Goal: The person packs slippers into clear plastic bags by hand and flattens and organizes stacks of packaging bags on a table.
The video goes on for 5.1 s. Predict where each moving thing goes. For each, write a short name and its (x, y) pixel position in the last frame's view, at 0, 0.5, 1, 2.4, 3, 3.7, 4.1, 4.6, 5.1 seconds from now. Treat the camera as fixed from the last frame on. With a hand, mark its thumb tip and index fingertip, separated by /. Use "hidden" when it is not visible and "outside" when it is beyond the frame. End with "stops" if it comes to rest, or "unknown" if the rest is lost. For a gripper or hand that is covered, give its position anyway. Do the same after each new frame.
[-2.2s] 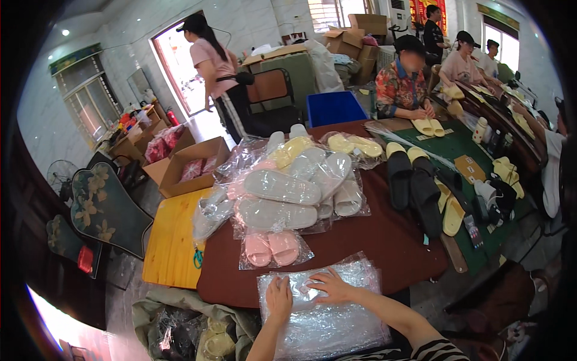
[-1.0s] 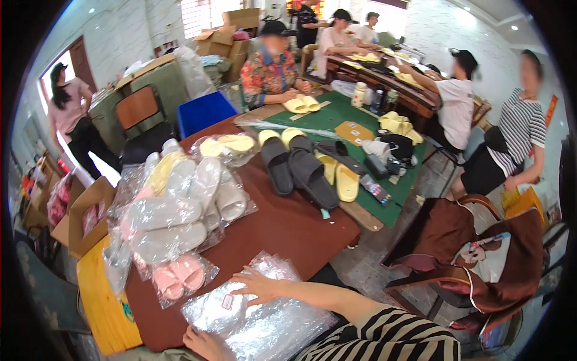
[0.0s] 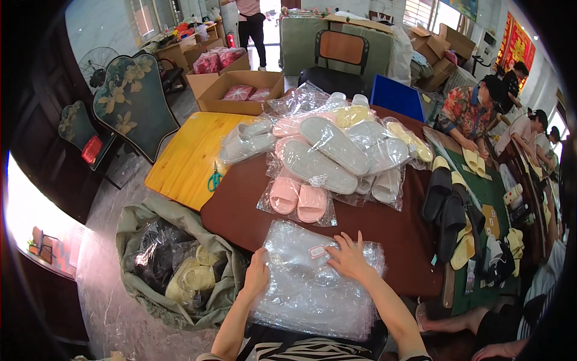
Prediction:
pair of light gray slippers: (326, 157) (326, 157) (326, 157) (326, 157) (326, 157) (326, 157) (326, 157) (331, 166) (336, 184)
single clear plastic slipper bag: (326, 157) (326, 157) (326, 157) (326, 157) (326, 157) (326, 157) (326, 157) (329, 166) (332, 184)
left hand: (264, 265)/(263, 248) (265, 265)/(268, 252) (266, 266)/(269, 248) (269, 266)/(269, 247) (267, 267)/(269, 248) (230, 192)/(226, 183) (288, 166)/(269, 153) (305, 158)/(306, 154) (317, 175)/(313, 173)
right hand: (329, 264)/(327, 247) (336, 264)/(335, 249) (315, 252)/(311, 246) (309, 256)/(305, 242) (309, 258)/(306, 243) (311, 260)/(308, 244) (310, 258)/(307, 243) (308, 256)/(307, 241) (349, 218)/(336, 218)

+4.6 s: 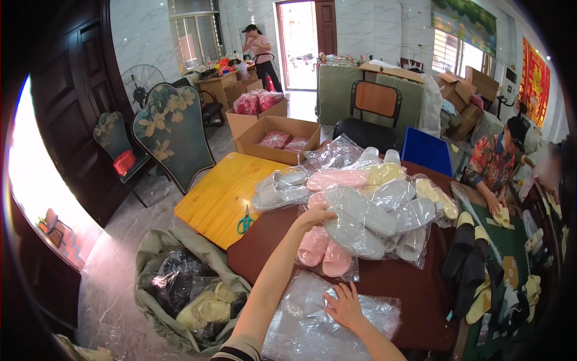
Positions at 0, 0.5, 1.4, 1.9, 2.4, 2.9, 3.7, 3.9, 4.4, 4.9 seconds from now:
pair of light gray slippers: (359, 224) (362, 242) (361, 247) (361, 247) (361, 247) (363, 252) (355, 315) (332, 324) (336, 329) (341, 323)
single clear plastic slipper bag: (357, 224) (358, 242) (359, 248) (359, 248) (359, 248) (362, 251) (349, 316) (328, 325) (330, 329) (337, 324)
left hand: (335, 214)/(336, 210) (345, 233)/(341, 230) (151, 214)/(137, 214) unknown
right hand: (326, 308)/(326, 294) (370, 275)/(358, 274) (355, 288)/(354, 283) (354, 289)/(353, 283) (343, 294)/(340, 289) (345, 320)/(345, 310) (422, 298)/(399, 288) (386, 311)/(382, 303) (381, 317)/(386, 310) (384, 325)/(392, 317)

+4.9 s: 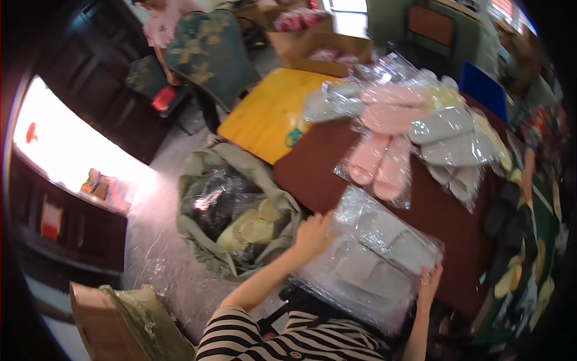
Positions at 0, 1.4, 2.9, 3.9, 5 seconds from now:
pair of light gray slippers: (383, 255) (382, 254) (378, 259) (483, 277) (525, 230)
left hand: (330, 231)/(326, 211) (343, 237)/(345, 216) (333, 231)/(338, 212) (337, 233)/(338, 214) (345, 243)/(347, 218)
right hand: (423, 267)/(431, 260) (413, 266)/(433, 243) (389, 288)/(403, 277) (479, 315)/(489, 308) (376, 268)/(379, 248)

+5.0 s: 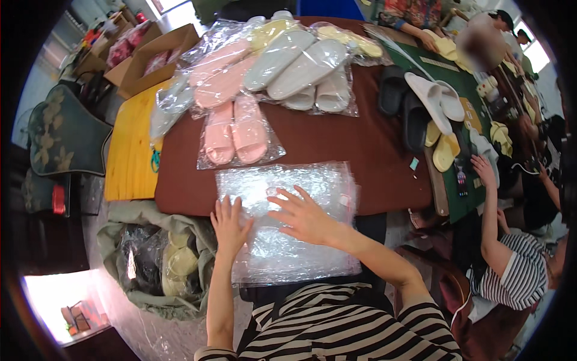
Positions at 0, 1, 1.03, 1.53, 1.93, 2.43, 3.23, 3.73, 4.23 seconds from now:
small white paper scrap: hidden (227, 206) (227, 206) (227, 206) (227, 206) (227, 206) (244, 212) (251, 213) (259, 206)
left hand: (252, 220)/(238, 199) (231, 228)/(224, 229) (230, 229)/(224, 230) (234, 212)/(226, 202) (277, 220)/(275, 212) (267, 213)/(275, 215) (272, 219)/(278, 215) (274, 222)/(279, 213) (275, 223)/(282, 214)
right hand: (287, 228)/(274, 209) (325, 223)/(328, 195) (331, 225)/(337, 197) (348, 221)/(351, 194) (286, 177)/(282, 166) (289, 236)/(284, 229) (285, 214)/(285, 203) (280, 213)/(280, 204) (282, 206)/(284, 202)

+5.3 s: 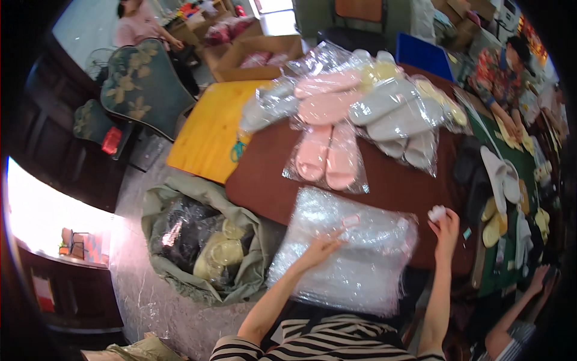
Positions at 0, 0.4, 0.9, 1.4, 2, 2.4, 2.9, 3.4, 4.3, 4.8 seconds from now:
small white paper scrap: (437, 214) (452, 230) (467, 249) (463, 257) stops
left hand: (340, 243)/(347, 241) (344, 243)/(349, 241) (335, 238)/(339, 230) (338, 240)/(343, 234) (342, 233)/(339, 211) (334, 232)/(334, 212) (324, 227)/(318, 207) (320, 234)/(315, 214) (275, 149)/(268, 138) (193, 89)/(177, 80)
right hand: (443, 216)/(445, 209) (470, 250)/(471, 247) (466, 255)/(468, 252) (459, 263)/(464, 259) (359, 248)/(354, 235) (353, 244)/(352, 221) (353, 232)/(360, 209) (349, 239)/(356, 214) (352, 236)/(360, 213) (355, 233)/(362, 210)

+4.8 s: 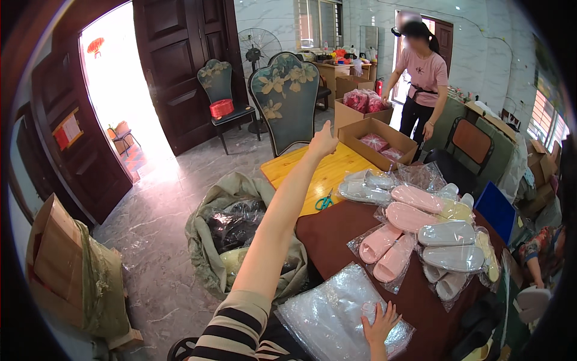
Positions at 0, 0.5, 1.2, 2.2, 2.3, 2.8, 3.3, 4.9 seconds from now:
single clear plastic slipper bag: (343, 316) (343, 316) (343, 316) (343, 316) (343, 316) (343, 316) (346, 325) (355, 326)
stack of clear plastic bags: (341, 319) (341, 319) (341, 319) (341, 319) (341, 319) (341, 319) (343, 328) (351, 328)
left hand: (335, 139)/(326, 122) (313, 146)/(308, 128) (260, 159)/(242, 142) (336, 286)/(331, 270) (335, 290)/(330, 273) (326, 288)/(331, 269) (322, 288)/(329, 276) (324, 282)/(331, 277)
right hand: (362, 319)/(380, 305) (360, 318)/(377, 305) (363, 319)/(380, 307) (362, 319)/(378, 306) (362, 319)/(378, 307) (361, 317)/(377, 305) (378, 321)/(390, 306) unknown

